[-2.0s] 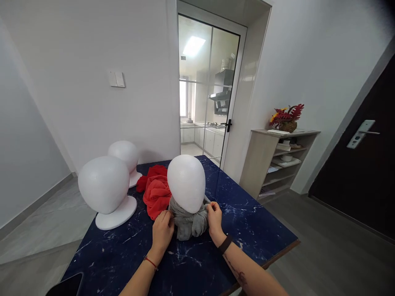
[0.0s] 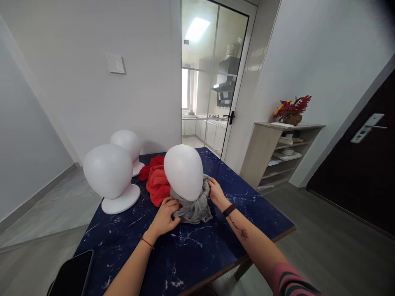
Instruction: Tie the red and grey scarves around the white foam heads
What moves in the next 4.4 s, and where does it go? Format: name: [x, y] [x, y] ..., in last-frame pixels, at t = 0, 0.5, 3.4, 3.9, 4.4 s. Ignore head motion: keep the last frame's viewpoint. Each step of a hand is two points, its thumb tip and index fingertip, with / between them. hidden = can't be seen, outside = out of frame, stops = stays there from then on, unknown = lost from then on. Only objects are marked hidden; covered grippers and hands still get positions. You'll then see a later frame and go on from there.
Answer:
grey scarf: [193, 209] [191, 203] [179, 200] [215, 215] [200, 216]
left hand: [176, 216]/[180, 217] [171, 209]/[172, 214] [183, 211]/[176, 199] [183, 211]/[176, 199] [176, 211]/[175, 199]
right hand: [207, 180]/[206, 179] [210, 173]/[210, 173] [167, 136]/[163, 133] [225, 199]/[225, 190] [226, 200]/[221, 198]

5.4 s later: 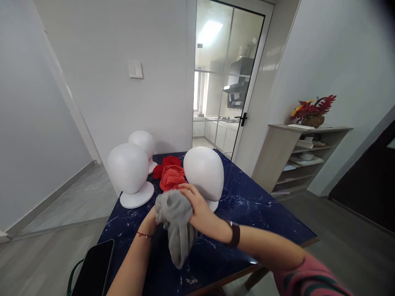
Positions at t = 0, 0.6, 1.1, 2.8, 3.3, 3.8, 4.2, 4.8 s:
grey scarf: [176, 220] [180, 216] [182, 214] [181, 208] [175, 204] [176, 197] [180, 203] [182, 202]
white foam head: [204, 177] [204, 177] [203, 178] [132, 206] [132, 210] stops

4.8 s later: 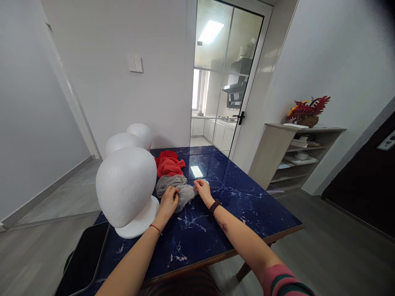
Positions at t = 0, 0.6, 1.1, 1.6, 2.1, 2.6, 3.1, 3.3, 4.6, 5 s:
right hand: [194, 181]/[194, 184] [194, 181]/[194, 184] [194, 181]/[194, 185] [192, 182]/[192, 185] [181, 193]/[179, 189] [182, 192]/[181, 192] [184, 188]/[182, 190] [184, 188]/[184, 189] [184, 191]/[184, 193] [186, 189]/[188, 191]

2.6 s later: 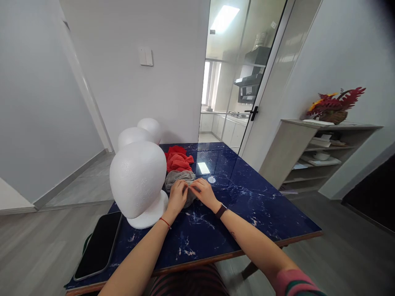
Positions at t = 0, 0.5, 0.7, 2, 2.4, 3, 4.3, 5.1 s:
grey scarf: [181, 186] [183, 187] [183, 186] [183, 187] [184, 186] [184, 186] [188, 194] [195, 197]
left hand: [187, 188]/[189, 188] [186, 184]/[186, 187] [186, 184]/[187, 187] [190, 186]/[191, 190] [189, 185]/[190, 190] [187, 188]/[193, 188] [193, 193]/[196, 182] [145, 214]/[126, 199]
right hand: [190, 187]/[190, 188] [192, 184]/[191, 186] [192, 184]/[192, 185] [192, 186]/[192, 188] [194, 185]/[197, 187] [195, 190]/[199, 190] [192, 196]/[189, 190] [195, 198]/[194, 176]

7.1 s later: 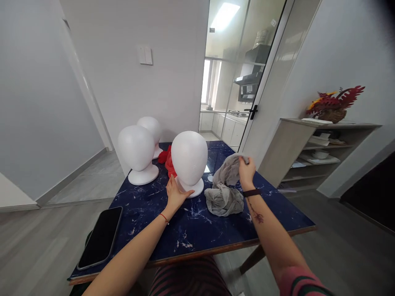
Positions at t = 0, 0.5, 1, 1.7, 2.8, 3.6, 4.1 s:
grey scarf: [226, 187] [222, 197] [188, 218] [196, 222] [212, 212] [208, 218] [214, 221]
left hand: [191, 191]/[175, 175] [215, 213]/[199, 177] [152, 222]/[148, 219] [129, 227]/[114, 219] [135, 232]/[141, 220] [146, 237]/[156, 218] [183, 239]/[184, 243]
right hand: [241, 156]/[240, 157] [215, 188]/[208, 184] [231, 219]/[218, 207] [243, 212]/[233, 203] unknown

